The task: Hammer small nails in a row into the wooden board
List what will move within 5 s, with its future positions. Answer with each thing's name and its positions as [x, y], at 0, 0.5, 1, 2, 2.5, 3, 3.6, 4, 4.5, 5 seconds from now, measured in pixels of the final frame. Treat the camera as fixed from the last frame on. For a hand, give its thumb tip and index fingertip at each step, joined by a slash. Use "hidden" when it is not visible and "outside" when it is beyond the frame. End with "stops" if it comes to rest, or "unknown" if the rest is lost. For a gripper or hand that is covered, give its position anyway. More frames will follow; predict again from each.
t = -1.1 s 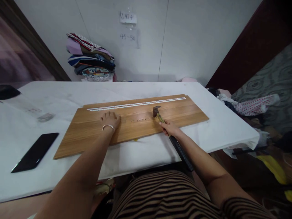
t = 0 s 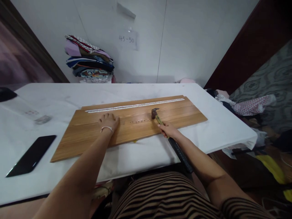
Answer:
left hand: [117, 116]/[114, 117] [117, 116]/[114, 117] [117, 116]/[114, 117] [117, 116]/[115, 117] [117, 116]/[115, 117] [120, 117]/[120, 120] [124, 124]/[125, 125] [122, 122]/[122, 125] [122, 122]/[122, 124] [125, 124]/[124, 127]

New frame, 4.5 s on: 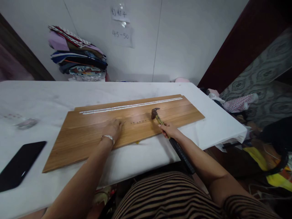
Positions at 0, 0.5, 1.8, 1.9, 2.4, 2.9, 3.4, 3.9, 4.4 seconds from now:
claw hammer with yellow and black handle: [161, 122] [161, 122] [167, 111] [167, 112] [166, 112] stops
left hand: [121, 123]/[121, 125] [124, 125]/[124, 128] [125, 129]/[124, 131] [125, 129]/[125, 130] [125, 128]/[124, 131] [138, 126]/[138, 129] [141, 122]/[143, 121] [150, 115]/[152, 115] [151, 117]/[153, 117]
right hand: [156, 125]/[162, 129] [157, 125]/[162, 129] [166, 113]/[168, 114] [167, 114]/[168, 113] [166, 113]/[167, 112] stops

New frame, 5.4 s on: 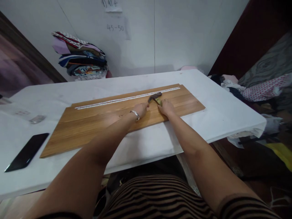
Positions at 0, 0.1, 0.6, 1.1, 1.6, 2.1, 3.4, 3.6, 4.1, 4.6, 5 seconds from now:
claw hammer with yellow and black handle: [159, 103] [159, 103] [159, 103] [159, 105] [155, 111] [154, 111] [151, 111] stops
left hand: [147, 108]/[148, 107] [146, 108]/[148, 107] [142, 107]/[143, 103] [112, 112]/[110, 113] stops
right hand: [159, 105]/[161, 104] [158, 105]/[161, 104] [159, 105]/[161, 104] [155, 103]/[159, 106] [151, 109]/[155, 113] [149, 109]/[153, 113] [147, 111]/[151, 114] stops

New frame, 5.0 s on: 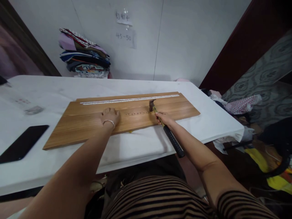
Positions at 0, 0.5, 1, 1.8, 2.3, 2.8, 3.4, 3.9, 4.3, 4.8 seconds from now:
claw hammer with yellow and black handle: [156, 113] [157, 112] [157, 113] [157, 113] [154, 113] [152, 113] [150, 113] [149, 113] [147, 114] [145, 114]
right hand: [153, 112]/[156, 115] [153, 112]/[156, 115] [154, 112]/[157, 115] [153, 113]/[157, 116] [152, 113]/[155, 117] [149, 115]/[153, 118] [146, 114]/[151, 118] [145, 115]/[150, 119] [143, 114]/[148, 119] [141, 115]/[146, 118]

